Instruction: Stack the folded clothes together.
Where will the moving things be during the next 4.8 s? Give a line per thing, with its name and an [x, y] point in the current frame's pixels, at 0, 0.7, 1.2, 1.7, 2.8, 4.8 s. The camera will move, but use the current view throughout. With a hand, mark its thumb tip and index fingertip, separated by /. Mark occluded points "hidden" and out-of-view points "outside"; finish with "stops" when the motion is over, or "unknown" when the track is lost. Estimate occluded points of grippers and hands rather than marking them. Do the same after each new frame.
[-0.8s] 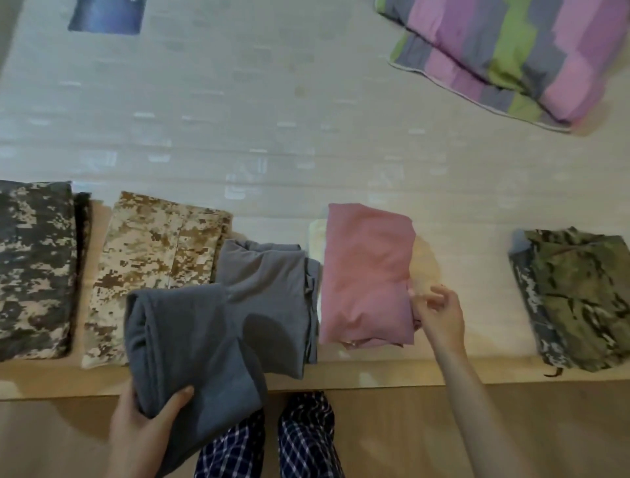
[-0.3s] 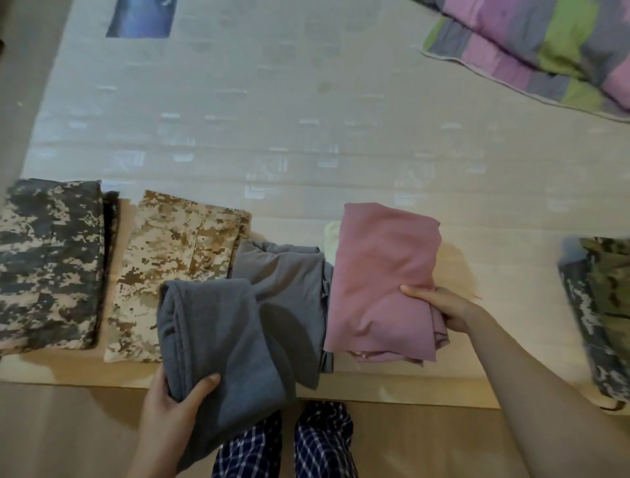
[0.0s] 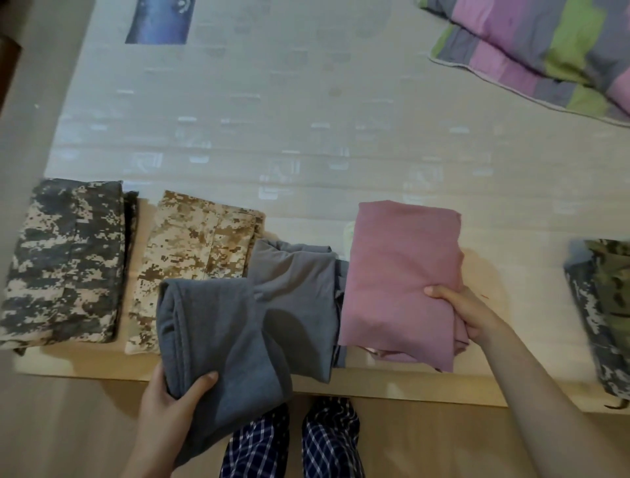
dark gray fleece garment: [219, 360] [109, 383] [292, 310] [296, 306] [367, 303] [367, 303]
pink and cream folded clothes: [404, 283] [295, 314] [315, 316] [308, 313] [336, 301] [336, 301]
dark digital camouflage garment: [69, 262] [69, 262] [69, 262] [69, 262] [69, 262] [188, 285]
left hand: [215, 371]/[188, 350] [110, 395]/[82, 363] [279, 323]/[269, 283] [273, 317]/[256, 298] [201, 321]/[187, 302] [144, 288]/[155, 282]
right hand: [423, 292]/[423, 282] [313, 329]/[326, 322] [343, 323]/[332, 324] [309, 300]/[337, 293] [339, 302]/[354, 280] [242, 267]/[229, 277]

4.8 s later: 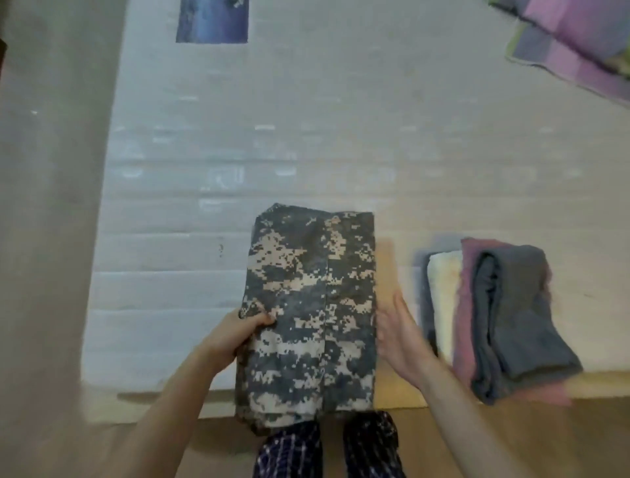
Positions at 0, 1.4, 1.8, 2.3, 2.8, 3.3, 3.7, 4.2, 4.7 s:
dark gray fleece garment: [519, 320] [519, 320] [506, 317] [475, 319] [358, 311] [375, 312] stops
pink and cream folded clothes: [463, 315] [463, 315] [491, 318] [471, 322] [395, 302] [413, 303] stops
dark digital camouflage garment: [310, 313] [225, 310] stops
left hand: [279, 324]/[276, 314] [368, 323]/[344, 285] [514, 316]/[427, 284] [454, 324]/[413, 300] [334, 333]/[293, 306] [582, 332]/[573, 316] outside outside outside
right hand: [387, 292]/[356, 301] [531, 307]/[563, 305] [527, 308]/[518, 307] [513, 325]/[484, 312] [385, 326]/[396, 307] outside outside outside outside

